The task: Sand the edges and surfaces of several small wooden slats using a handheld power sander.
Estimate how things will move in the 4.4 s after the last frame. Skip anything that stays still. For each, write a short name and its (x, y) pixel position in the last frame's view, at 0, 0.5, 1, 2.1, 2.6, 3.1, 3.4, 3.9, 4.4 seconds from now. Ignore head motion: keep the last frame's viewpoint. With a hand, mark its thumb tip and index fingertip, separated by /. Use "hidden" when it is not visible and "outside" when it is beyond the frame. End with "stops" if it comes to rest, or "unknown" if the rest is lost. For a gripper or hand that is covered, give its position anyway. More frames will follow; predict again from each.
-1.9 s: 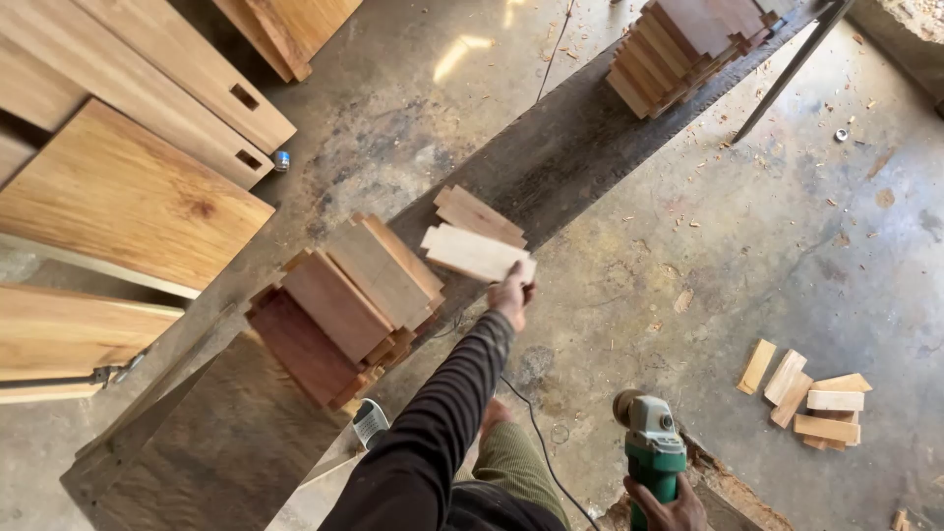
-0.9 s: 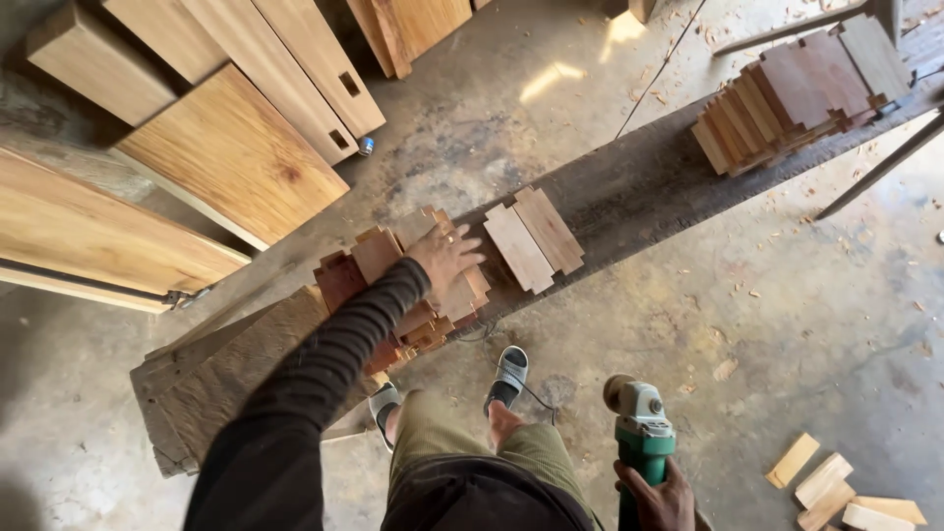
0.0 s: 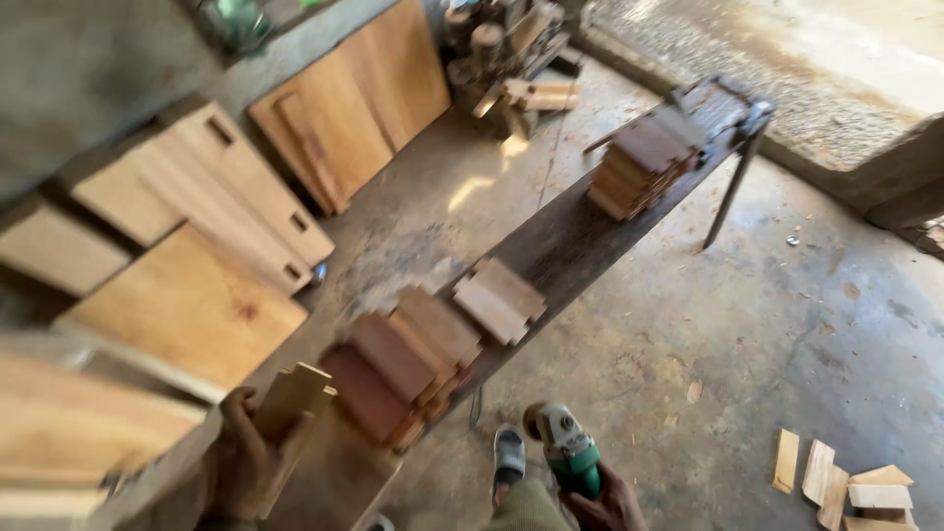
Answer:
green handheld power sander: (568, 450) outside outside outside outside (367, 525) outside (392, 512) outside
pale wooden slat: (288, 417) outside outside outside outside outside outside outside outside
left hand: (308, 420)/(247, 388) outside outside outside outside outside stops
right hand: (568, 492)/(575, 457) outside outside outside outside outside outside outside/(407, 524) outside

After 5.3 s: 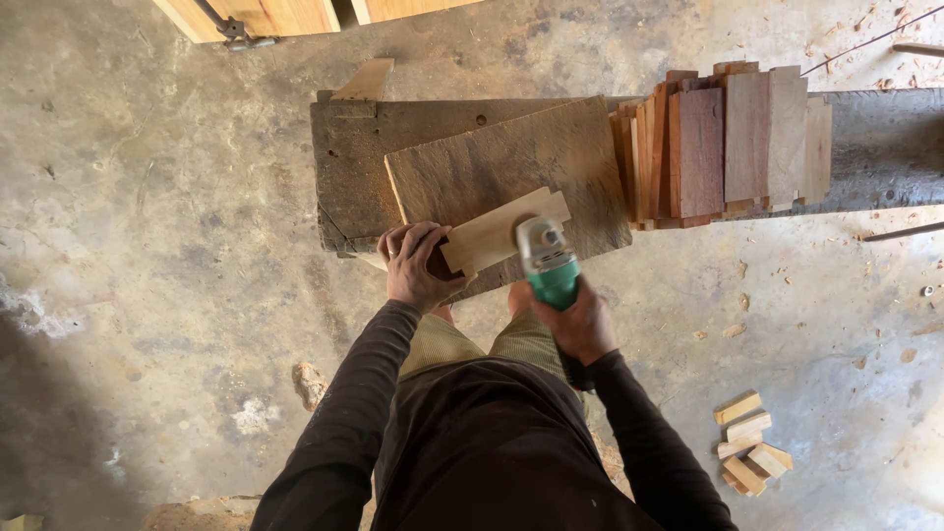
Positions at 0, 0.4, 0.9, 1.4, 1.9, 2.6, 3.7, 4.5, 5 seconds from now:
green handheld power sander: (549, 268) (564, 260) (570, 268) (623, 297) (565, 289) (568, 288) (609, 270) (565, 319) (495, 315)
pale wooden slat: (500, 233) (498, 231) (499, 229) (518, 250) (494, 246) (494, 254) (499, 256) stops
left hand: (468, 279)/(446, 229) (469, 280)/(446, 228) (475, 279)/(443, 232) (501, 266)/(540, 203) (468, 280)/(452, 230) (470, 293)/(456, 242) (469, 300)/(453, 239) (463, 276)/(460, 256) (458, 275)/(462, 252)
right hand: (533, 299)/(555, 279) (544, 294)/(566, 275) (549, 302)/(573, 283) (597, 321)/(613, 317) (547, 321)/(570, 301) (548, 319)/(572, 307) (581, 294)/(604, 289) (541, 361)/(570, 328) (490, 358)/(510, 318)

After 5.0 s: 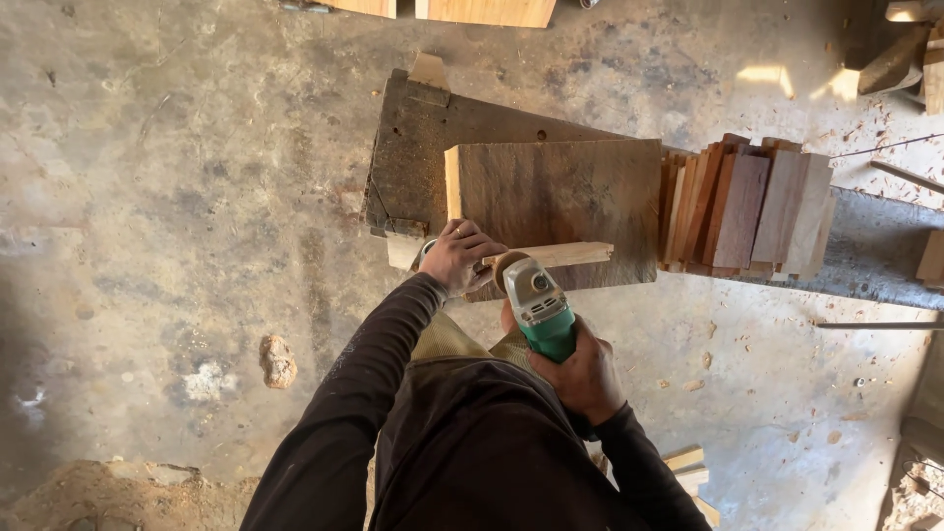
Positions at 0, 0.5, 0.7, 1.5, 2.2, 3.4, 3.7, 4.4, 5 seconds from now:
green handheld power sander: (540, 311) (561, 310) (578, 307) (609, 305) (538, 313) (646, 318) (616, 312) (544, 309) (541, 305)
pale wooden slat: (543, 255) (546, 252) (540, 254) (535, 259) (542, 255) (546, 235) (540, 248) (546, 256) (546, 256)
left hand: (492, 270)/(503, 249) (493, 270)/(502, 249) (491, 269)/(500, 248) (486, 272)/(495, 252) (491, 272)/(502, 252) (495, 264)/(500, 219) (501, 268)/(505, 241) (495, 271)/(507, 247) (491, 272)/(507, 248)
right hand: (530, 351)/(552, 317) (548, 348)/(572, 318) (563, 344)/(586, 315) (585, 334)/(606, 315) (528, 351)/(548, 317) (618, 344)/(633, 332) (591, 348)/(612, 326) (534, 346)/(557, 313) (531, 341)/(551, 309)

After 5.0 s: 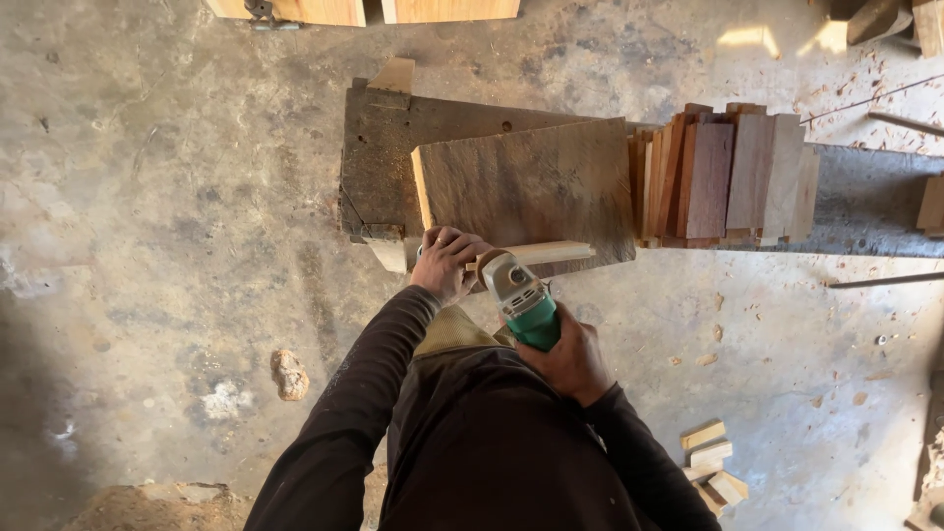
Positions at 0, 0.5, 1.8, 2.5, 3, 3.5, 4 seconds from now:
green handheld power sander: (524, 304) (609, 300) (612, 300) (528, 302) (628, 295) (726, 338) (816, 372)
pale wooden slat: (531, 254) (527, 255) (532, 253) (538, 251) (539, 255) (548, 234) (754, 224)
left hand: (479, 274)/(491, 250) (486, 272)/(490, 249) (495, 266)/(495, 247) (488, 267)/(495, 246) (499, 270)/(498, 252) (517, 255)/(504, 234) (743, 247)/(717, 236)
right hand: (516, 340)/(535, 307) (593, 333)/(613, 315) (596, 333)/(613, 316) (523, 343)/(546, 305) (610, 326)/(629, 308) (716, 370)/(724, 354) (804, 386)/(801, 383)

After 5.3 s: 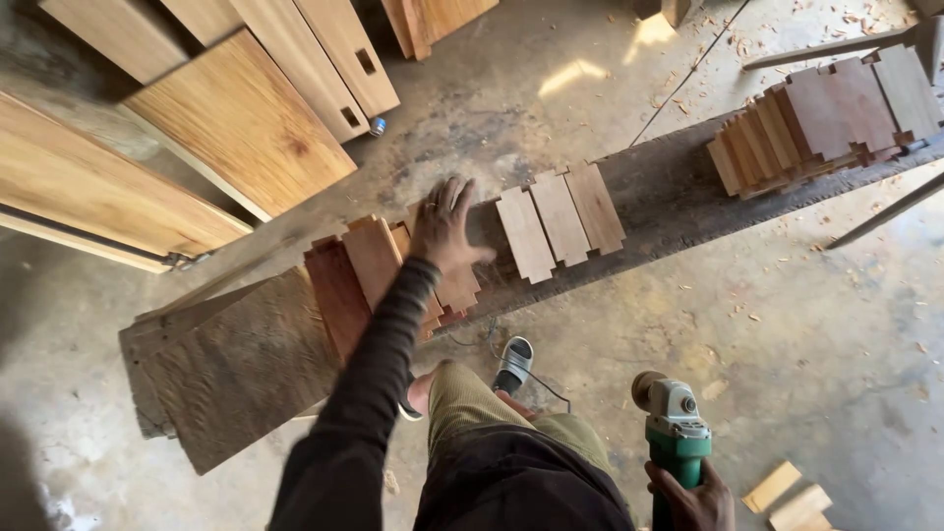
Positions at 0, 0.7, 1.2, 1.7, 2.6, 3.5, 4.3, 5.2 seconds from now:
green handheld power sander: (676, 435) (637, 423) (409, 461) (390, 413) (356, 423) (339, 411) (355, 384) (355, 439)
brown wooden slat: (454, 277) (390, 255) (322, 388) (288, 407) (284, 398) (277, 402) (281, 405) (295, 392)
left hand: (490, 257)/(476, 180) (370, 249)/(364, 223) (337, 411)/(299, 380) (311, 439)/(277, 401) (311, 438)/(279, 397) (307, 434)/(273, 400) (309, 434)/(276, 398) (311, 432)/(282, 396)
right hand: (654, 467)/(667, 454) (619, 457)/(634, 441) (403, 508)/(410, 464) (380, 450)/(404, 421) (350, 465)/(371, 426) (333, 450)/(355, 414) (345, 422)/(366, 395) (347, 477)/(372, 436)

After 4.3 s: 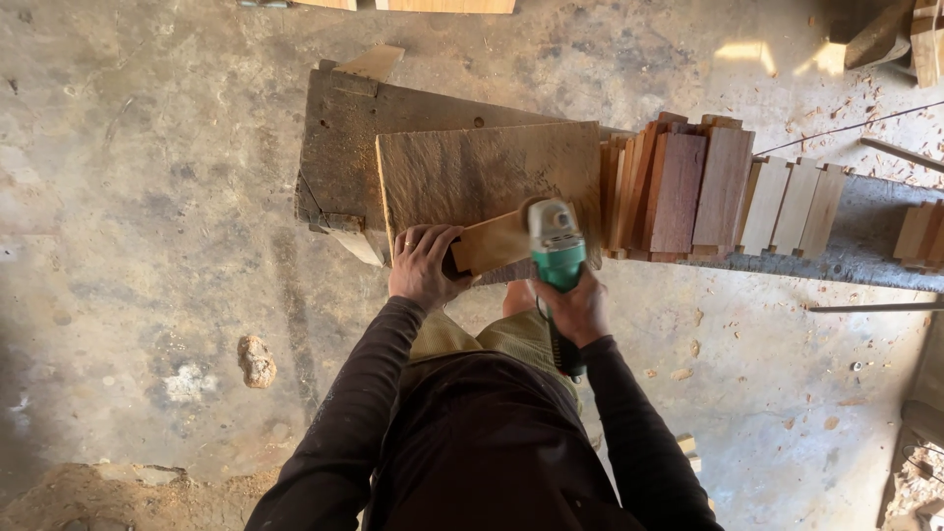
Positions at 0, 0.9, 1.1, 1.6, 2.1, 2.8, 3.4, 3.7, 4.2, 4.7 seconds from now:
green handheld power sander: (556, 251) (532, 302) (570, 287) (531, 294) (552, 284) (613, 310) (577, 287) (562, 282) (561, 271) (560, 245)
brown wooden slat: (501, 240) (515, 233) (515, 235) (516, 235) (516, 235) (503, 221) (502, 239) stops
left hand: (471, 276)/(457, 227) (473, 276)/(460, 227) (477, 278)/(460, 228) (474, 279)/(459, 227) (471, 279)/(460, 228) (470, 248)/(540, 205) (476, 277)/(461, 224) (477, 282)/(462, 227) stops
right hand: (536, 282)/(555, 265) (521, 333)/(544, 305) (553, 320)/(573, 301) (517, 325)/(540, 303) (532, 315)/(557, 296) (587, 337)/(608, 325) (557, 318)/(578, 301) (547, 315)/(570, 296) (542, 301)/(562, 284) (541, 279)/(560, 260)

